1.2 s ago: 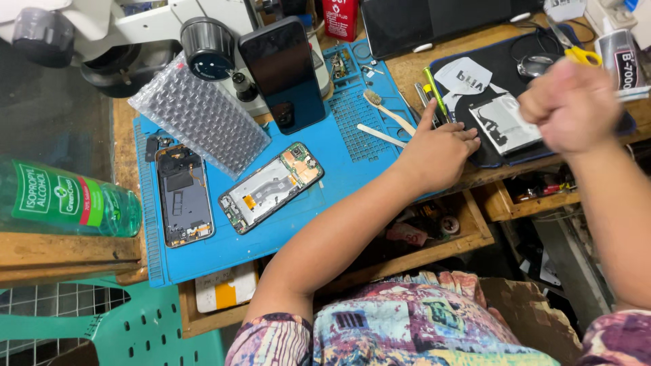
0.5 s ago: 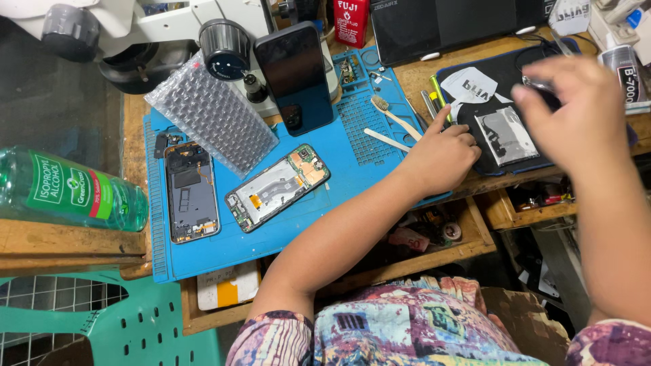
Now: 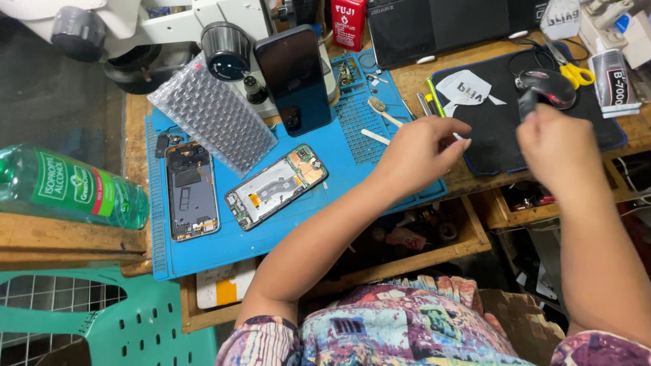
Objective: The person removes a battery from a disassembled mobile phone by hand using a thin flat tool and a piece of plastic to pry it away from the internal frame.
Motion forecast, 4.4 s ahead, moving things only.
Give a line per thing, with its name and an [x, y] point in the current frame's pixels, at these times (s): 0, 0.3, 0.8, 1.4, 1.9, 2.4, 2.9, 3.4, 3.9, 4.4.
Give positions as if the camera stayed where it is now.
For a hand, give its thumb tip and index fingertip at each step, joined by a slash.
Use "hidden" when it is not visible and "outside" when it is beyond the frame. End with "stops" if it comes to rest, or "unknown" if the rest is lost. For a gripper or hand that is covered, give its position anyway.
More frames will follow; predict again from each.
flat phone battery: [528, 108] [443, 160] [382, 206] [370, 213] [361, 222] [366, 207] [369, 203] [364, 211] [368, 219] [431, 188]
left hand: [465, 146]/[464, 131] [409, 139]/[415, 125] [337, 186]/[356, 177] [346, 190]/[350, 195] [364, 201]/[363, 174] [361, 205]/[363, 194] [335, 190]/[364, 188] [346, 210]/[362, 201] [339, 220]/[362, 207] [356, 234]/[353, 203]
right hand: [522, 118]/[529, 132] [486, 156]/[455, 148] [396, 212]/[393, 190] [385, 223]/[383, 208] [390, 212]/[381, 175] [395, 196]/[382, 182] [411, 186]/[397, 179] [407, 211]/[394, 188] [421, 220]/[407, 185] [427, 199]/[424, 192]

